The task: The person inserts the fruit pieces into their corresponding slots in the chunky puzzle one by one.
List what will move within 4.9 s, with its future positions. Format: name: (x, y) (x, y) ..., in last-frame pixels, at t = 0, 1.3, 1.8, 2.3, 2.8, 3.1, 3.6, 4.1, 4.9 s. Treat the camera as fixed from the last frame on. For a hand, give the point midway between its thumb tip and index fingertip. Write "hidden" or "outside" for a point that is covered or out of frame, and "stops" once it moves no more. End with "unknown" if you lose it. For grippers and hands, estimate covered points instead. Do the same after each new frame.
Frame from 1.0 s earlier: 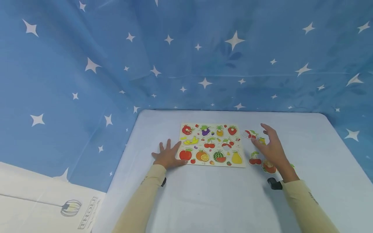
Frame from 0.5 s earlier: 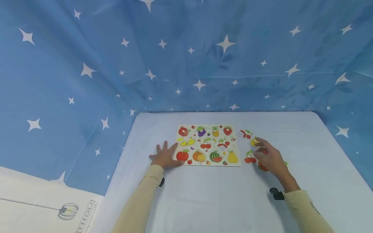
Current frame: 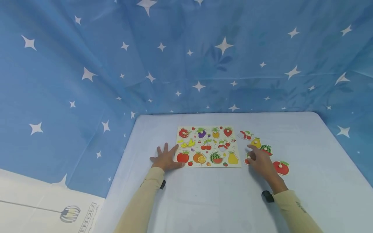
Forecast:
red cherry puzzle piece: (249, 159) (229, 150) (214, 146) (206, 146) stops
right hand: (250, 153) (233, 140) (217, 137) (209, 136) (206, 138) (206, 138) (216, 135) (237, 132) (253, 129)

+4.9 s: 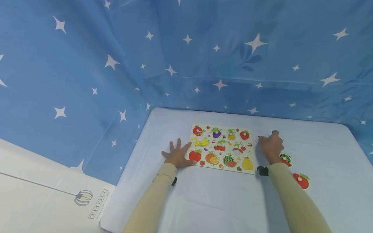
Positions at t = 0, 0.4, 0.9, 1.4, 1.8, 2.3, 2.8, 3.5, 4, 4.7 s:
red radish-like puzzle piece: (262, 138) (262, 139) (256, 141) (245, 145) (238, 147) stops
right hand: (273, 135) (273, 134) (266, 133) (253, 135) (246, 137) (243, 140) (248, 136) (279, 144) (296, 155) (295, 157)

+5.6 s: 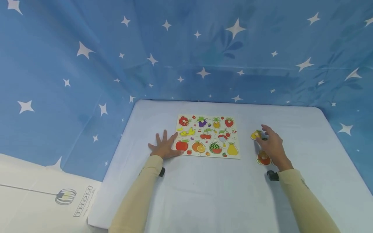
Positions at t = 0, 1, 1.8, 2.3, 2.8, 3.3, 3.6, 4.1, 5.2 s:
red apple puzzle piece: hidden (278, 160) (259, 150) (240, 144) (219, 142) (195, 143) (185, 144) (180, 145) (181, 145)
right hand: (263, 132) (281, 154) (265, 143) (244, 136) (222, 134) (197, 136) (187, 136) (181, 138) (202, 133)

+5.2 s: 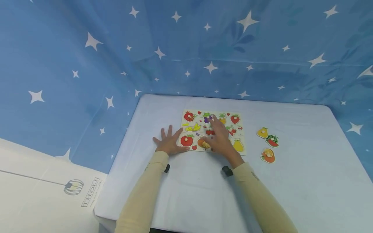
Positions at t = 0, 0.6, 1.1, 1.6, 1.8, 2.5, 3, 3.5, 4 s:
orange fruit puzzle piece: (268, 155) (268, 155) (268, 155) (268, 155) (268, 155) (268, 155) (267, 156) (265, 156) (248, 147)
right hand: (208, 129) (239, 129) (260, 130) (273, 134) (274, 135) (273, 142) (269, 151) (268, 150) (252, 140)

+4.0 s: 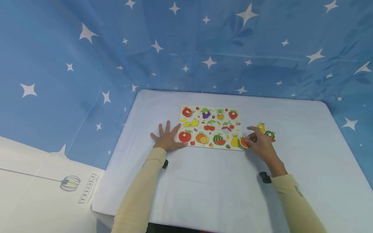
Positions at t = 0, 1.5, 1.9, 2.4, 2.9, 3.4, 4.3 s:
orange fruit puzzle piece: (246, 142) (202, 138) stops
right hand: (250, 135) (204, 131) (203, 131) (204, 128) (231, 122) (261, 123) (275, 130)

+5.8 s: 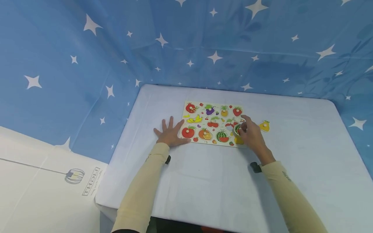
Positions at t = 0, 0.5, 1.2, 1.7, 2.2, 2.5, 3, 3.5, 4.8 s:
watermelon puzzle piece: (240, 130) (222, 136) stops
right hand: (244, 123) (226, 129) (221, 131) (220, 132) (233, 122) (252, 116) (269, 114) (270, 118) (267, 121)

